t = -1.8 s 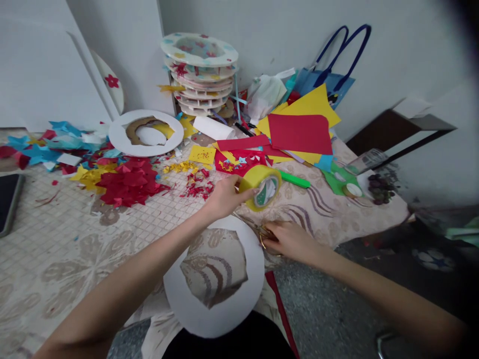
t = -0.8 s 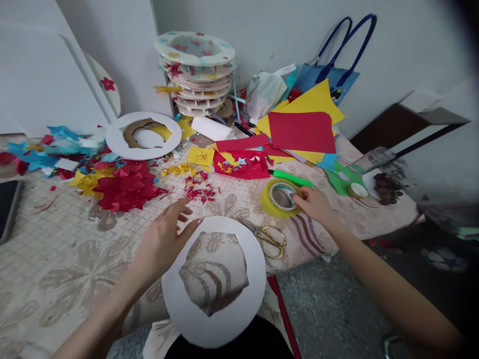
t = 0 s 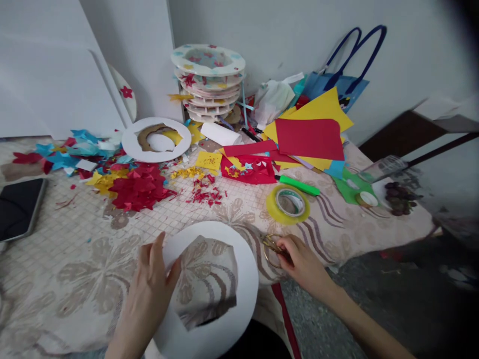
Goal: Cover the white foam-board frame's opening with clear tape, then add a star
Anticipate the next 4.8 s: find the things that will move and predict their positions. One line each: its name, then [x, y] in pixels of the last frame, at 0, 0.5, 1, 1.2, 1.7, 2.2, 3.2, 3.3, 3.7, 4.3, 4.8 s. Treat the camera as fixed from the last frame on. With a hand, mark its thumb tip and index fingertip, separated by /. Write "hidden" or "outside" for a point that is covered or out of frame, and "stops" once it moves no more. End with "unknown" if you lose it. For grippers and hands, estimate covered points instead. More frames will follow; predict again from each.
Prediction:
white foam-board ring frame: [204, 289] [202, 285] [195, 280] [195, 280] [196, 279] [202, 282] [204, 288] [204, 289] [203, 291] [200, 288] [189, 286]
left hand: [176, 257]/[167, 234] [161, 259]/[153, 237] [156, 259]/[141, 235] [156, 258]/[140, 236] [155, 258]/[141, 237] [161, 257]/[143, 230] [174, 256]/[166, 258] [175, 257]/[167, 260] [179, 256]/[169, 258] [173, 249]/[166, 232] [171, 248]/[168, 246]
right hand: [284, 254]/[278, 249] [254, 256]/[238, 224] [237, 235]/[233, 236] [236, 234]/[235, 222] [226, 229]/[218, 213] [227, 231]/[239, 242] [225, 242]/[222, 225] [222, 247]/[213, 219] [220, 242]/[212, 231] [230, 240]/[229, 235] [280, 252]/[275, 244]

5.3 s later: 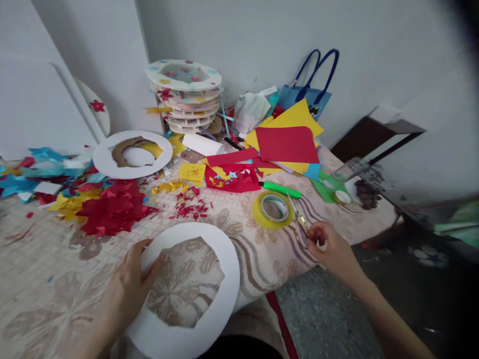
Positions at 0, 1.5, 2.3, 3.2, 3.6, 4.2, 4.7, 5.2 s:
yellowish roll of clear tape: [272, 210] [260, 222] [255, 234] [256, 237] [249, 227] [249, 221] [245, 221] [245, 221]
gold-handled scissors: [303, 225] [295, 200] stops
left hand: [159, 256]/[152, 243] [227, 255]/[238, 262] [215, 260]/[214, 273] [134, 271]/[130, 284] [138, 264]/[131, 277] [141, 266]/[137, 276] stops
right hand: [307, 240]/[310, 234] [269, 215]/[267, 205] [262, 232]/[263, 212] [268, 231]/[252, 233] [258, 219]/[250, 220] [255, 214]/[237, 226] [248, 216]/[235, 227] [250, 216]/[235, 226]

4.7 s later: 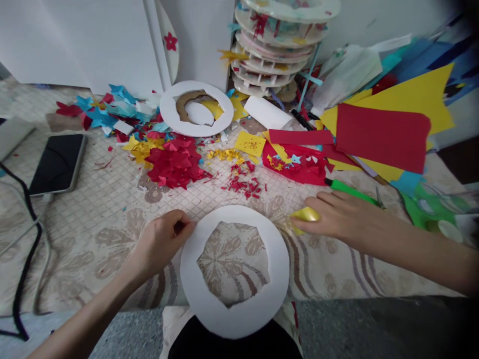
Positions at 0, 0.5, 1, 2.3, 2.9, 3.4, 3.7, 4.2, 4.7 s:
left hand: [193, 227]/[190, 233] [194, 224]/[189, 231] [193, 225]/[190, 230] [194, 229]/[190, 232] [195, 231]/[192, 232] [244, 247]/[247, 219] [293, 267]/[278, 225] [223, 253]/[206, 220] [276, 260]/[274, 228]
right hand: [318, 215]/[295, 221] [319, 214]/[296, 220] [317, 215]/[293, 219] [297, 227]/[290, 227] [297, 227]/[288, 226] [295, 227]/[287, 226] [295, 227]/[287, 226] [294, 227]/[288, 227] [296, 227]/[278, 221]

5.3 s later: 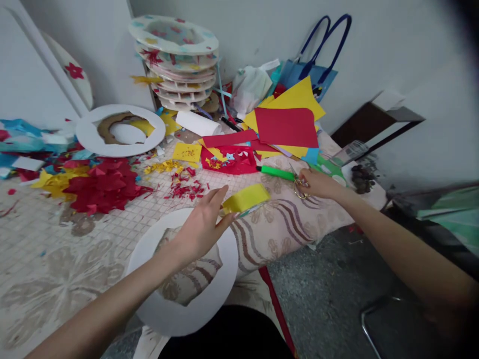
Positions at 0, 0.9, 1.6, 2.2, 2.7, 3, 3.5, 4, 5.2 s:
yellowish roll of clear tape: [245, 200] [246, 200] [242, 197] [237, 196] [235, 191] [236, 188] [248, 186] [264, 172] [271, 172]
gold-handled scissors: [301, 185] [278, 267] [253, 240] [248, 233] [250, 234] [259, 221] [253, 219] stops
left hand: [232, 212]/[230, 190] [247, 210]/[239, 202] [246, 201]/[236, 199] [242, 197]/[233, 195] [239, 183]/[225, 192] [237, 179]/[222, 188] [241, 177]/[232, 188] [242, 189]/[238, 195] [231, 196]/[225, 191]
right hand: [298, 186]/[299, 182] [270, 278]/[273, 264] [245, 248]/[258, 243] [238, 238]/[250, 237] [248, 242]/[254, 239] [258, 206]/[265, 208] [260, 186]/[263, 188] [269, 179]/[275, 186] [272, 181]/[275, 191]

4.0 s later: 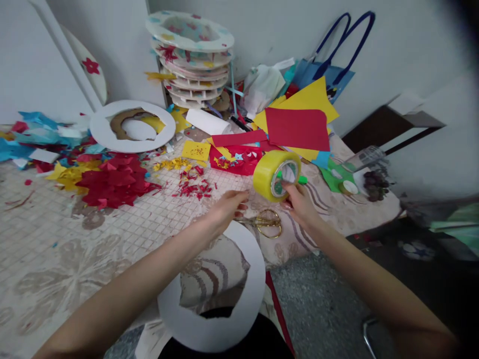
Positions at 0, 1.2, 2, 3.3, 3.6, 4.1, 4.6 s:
white foam-board ring frame: [212, 284] [212, 284] [210, 282] [180, 262] [182, 262] [179, 263] [178, 254]
yellowish roll of clear tape: [277, 176] [282, 175] [286, 174] [294, 181] stops
left hand: [252, 191]/[248, 197] [240, 198]/[235, 192] [177, 265]/[172, 249] [143, 242]/[140, 227] [145, 251]/[134, 235] [142, 249]/[129, 231] [138, 247]/[112, 227]
right hand: [280, 182]/[286, 190] [282, 184]/[285, 195] [288, 178]/[291, 186] [300, 183]/[306, 191] unknown

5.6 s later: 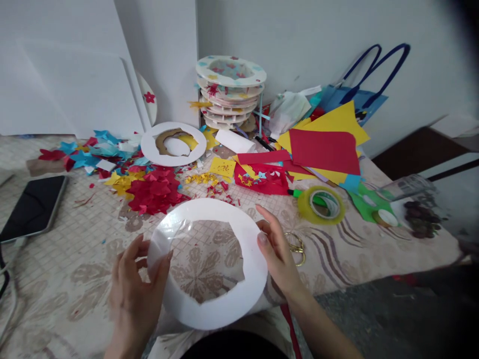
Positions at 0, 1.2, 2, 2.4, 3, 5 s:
white foam-board ring frame: [207, 262] [214, 268] [214, 279] [213, 284] [213, 283] hidden
left hand: [165, 252]/[141, 234] [171, 258]/[162, 227] [174, 269]/[166, 230] [179, 269]/[175, 240] [175, 263]/[167, 236] unknown
right hand: [259, 235]/[257, 210] [259, 235]/[258, 243] [260, 240]/[259, 251] [261, 240]/[260, 252] [259, 242]/[259, 255] [213, 256]/[204, 261]

